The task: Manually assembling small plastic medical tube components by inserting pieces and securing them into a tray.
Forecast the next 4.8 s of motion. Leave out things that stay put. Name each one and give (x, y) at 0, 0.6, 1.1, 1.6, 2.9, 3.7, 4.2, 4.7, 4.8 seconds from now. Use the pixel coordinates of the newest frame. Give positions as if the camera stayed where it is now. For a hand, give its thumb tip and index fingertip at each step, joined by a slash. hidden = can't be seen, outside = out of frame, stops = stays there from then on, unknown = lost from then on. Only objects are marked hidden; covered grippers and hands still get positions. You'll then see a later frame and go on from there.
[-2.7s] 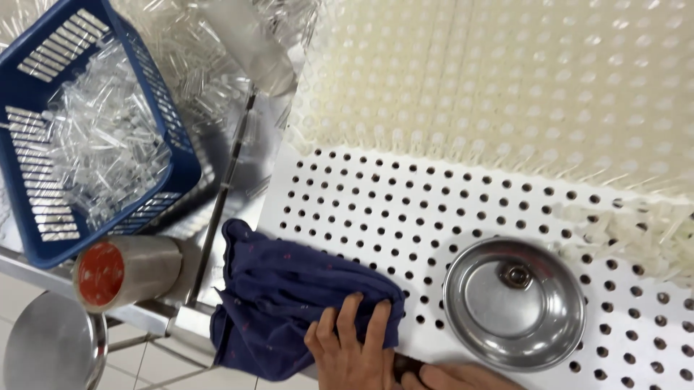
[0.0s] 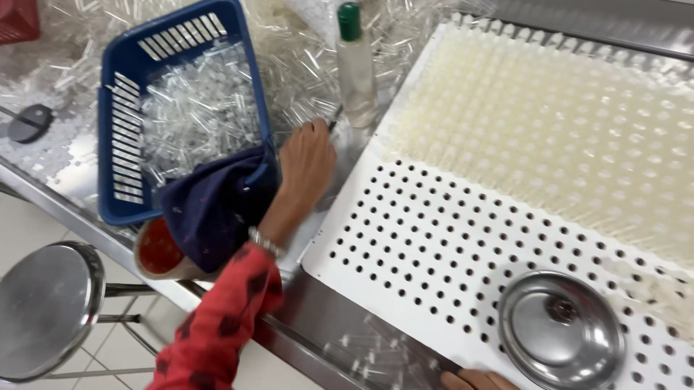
few clear plastic tubes: hidden hidden hidden (277, 268) (264, 257) (284, 264) hidden hidden hidden
left hand: (331, 148)/(324, 140) (328, 291)/(329, 272) (321, 116)/(325, 111) (336, 173)/(331, 172) (279, 272)/(273, 252) (276, 259)/(281, 243) (288, 203)/(282, 185) (399, 347)/(398, 327) (399, 349)/(399, 325)

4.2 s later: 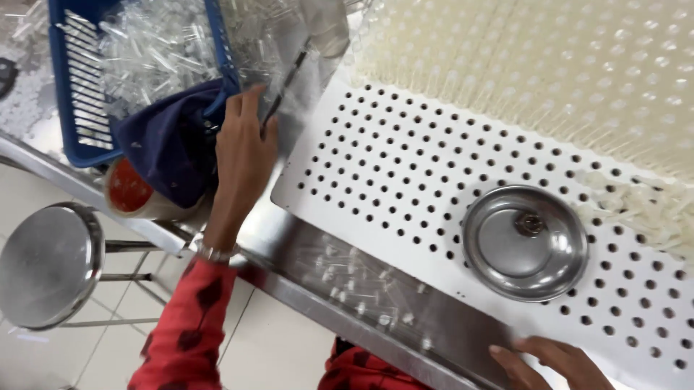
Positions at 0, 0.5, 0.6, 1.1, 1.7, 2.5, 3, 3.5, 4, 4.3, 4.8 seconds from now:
pile of white plastic pins: (645, 209) (645, 209) (645, 209) outside outside outside stops
left hand: (277, 132)/(270, 113) (389, 269)/(388, 251) (389, 273)/(390, 251) (482, 251)/(487, 230) outside outside outside outside outside outside outside
right hand: (512, 377)/(501, 354) (620, 355)/(635, 344) outside outside outside outside outside outside outside outside outside

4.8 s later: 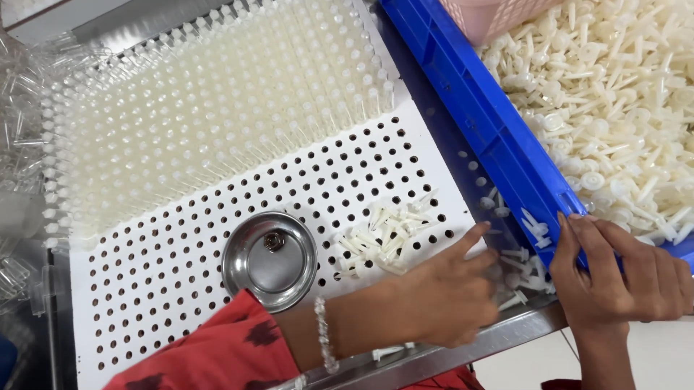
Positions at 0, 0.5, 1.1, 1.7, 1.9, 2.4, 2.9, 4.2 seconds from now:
pile of white plastic pins: (385, 238) (385, 238) (385, 238) (385, 238) (385, 238) (385, 238) (380, 299) (356, 355)
large blue crate of white pins: (586, 130) (578, 144) (578, 144) (572, 156) (561, 147) (563, 148) (561, 154) (561, 154)
left hand: (482, 313)/(490, 295) (510, 280)/(524, 245) (459, 324)/(473, 308) (561, 311)/(579, 291) (557, 305)/(577, 289) (445, 312)/(472, 290) (391, 324)/(420, 277) (176, 354)/(166, 334)
right hand: (578, 227)/(579, 228) (547, 279)/(539, 254) (508, 340)/(497, 302) (597, 281)/(622, 279) (599, 272)/(622, 270) (601, 291)/(617, 282) (549, 317)/(573, 290) (397, 284)/(394, 272)

